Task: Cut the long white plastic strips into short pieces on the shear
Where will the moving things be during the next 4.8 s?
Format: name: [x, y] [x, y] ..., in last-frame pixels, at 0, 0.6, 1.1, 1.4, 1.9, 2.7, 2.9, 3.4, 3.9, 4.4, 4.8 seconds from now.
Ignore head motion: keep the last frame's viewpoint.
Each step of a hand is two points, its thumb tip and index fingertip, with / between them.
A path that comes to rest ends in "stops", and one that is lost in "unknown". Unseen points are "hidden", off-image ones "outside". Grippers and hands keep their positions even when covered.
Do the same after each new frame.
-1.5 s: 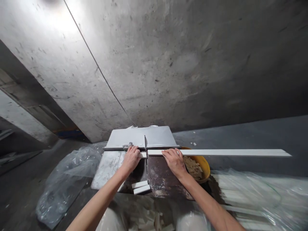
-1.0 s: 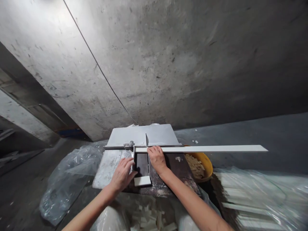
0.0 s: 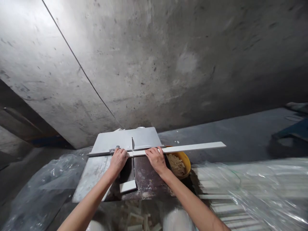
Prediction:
long white plastic strip: [176, 149] [171, 148] [169, 146] [168, 144] [166, 150] [161, 144] [162, 144] [158, 150] [156, 151] [154, 144] [158, 150]
sliding saw table with fence: [141, 173] [140, 174] [140, 167] [141, 165] [139, 172] [140, 164] [140, 164] [140, 174] [139, 173] [140, 164] [139, 173]
short white plastic piece: hidden hidden hidden hidden [130, 175] [128, 166] [128, 166] [128, 166] [128, 166] hidden hidden
short white plastic piece: hidden hidden hidden hidden hidden hidden hidden [128, 178] [125, 171] [125, 171] hidden
left hand: [126, 156]/[128, 155] [118, 166]/[119, 161] [128, 150]/[126, 148] [128, 148]/[128, 148] [126, 176]/[126, 173] [126, 149]/[125, 147] [127, 149]/[127, 148] [125, 181]/[125, 178] [127, 156]/[126, 150] [128, 147]/[128, 147] [129, 173]/[129, 169]
right hand: [148, 153]/[146, 152] [135, 154]/[133, 154] [146, 149]/[143, 148] [146, 147]/[144, 147] [139, 153]/[136, 153] [147, 147]/[145, 147] [146, 146]/[144, 147] [139, 153]/[136, 154] [137, 155]/[133, 153] [146, 146]/[143, 146] [144, 154]/[141, 153]

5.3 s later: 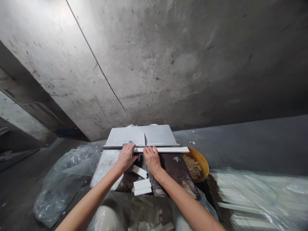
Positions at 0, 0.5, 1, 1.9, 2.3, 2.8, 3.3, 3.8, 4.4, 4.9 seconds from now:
long white plastic strip: [161, 150] [160, 143] [166, 150] [154, 147] [155, 145] [146, 149] [146, 150] [149, 144] [139, 150] [141, 147]
sliding saw table with fence: [151, 171] [152, 160] [153, 171] [151, 167] [153, 163] [151, 172] [150, 171] [152, 163] [150, 171] [150, 171]
short white plastic piece: hidden hidden [146, 165] [144, 178] [144, 178] [144, 178] [144, 178] [144, 178] hidden hidden
short white plastic piece: hidden hidden hidden hidden hidden [141, 173] [142, 183] stops
left hand: [136, 156]/[137, 147] [140, 144]/[139, 143] [141, 166]/[141, 163] [139, 148]/[137, 144] [139, 147]/[139, 146] [133, 173]/[134, 170] [139, 150]/[138, 146] [139, 145]/[140, 144] [132, 176]/[133, 172] [140, 152]/[139, 142]
right hand: [145, 153]/[142, 151] [158, 144]/[155, 144] [158, 152]/[153, 150] [159, 148]/[156, 147] [159, 146]/[156, 146] [147, 151]/[144, 151] [150, 153]/[147, 149] [155, 146]/[152, 145] [143, 151]/[140, 151] [147, 153]/[141, 143]

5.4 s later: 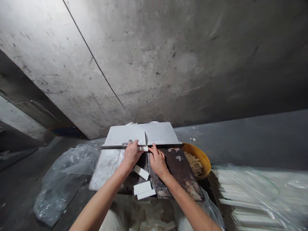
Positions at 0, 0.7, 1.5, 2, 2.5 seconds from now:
long white plastic strip: [143, 149] [142, 141] [141, 149] stops
sliding saw table with fence: [151, 172] [150, 160] [149, 173] [153, 172] [153, 172]
left hand: [141, 151]/[138, 143] [141, 142]/[138, 138] [141, 151]/[140, 149] [155, 156]/[150, 146] [138, 155]/[138, 149]
right hand: [152, 154]/[151, 143] [147, 149]/[151, 138] [201, 159]/[197, 158] unknown

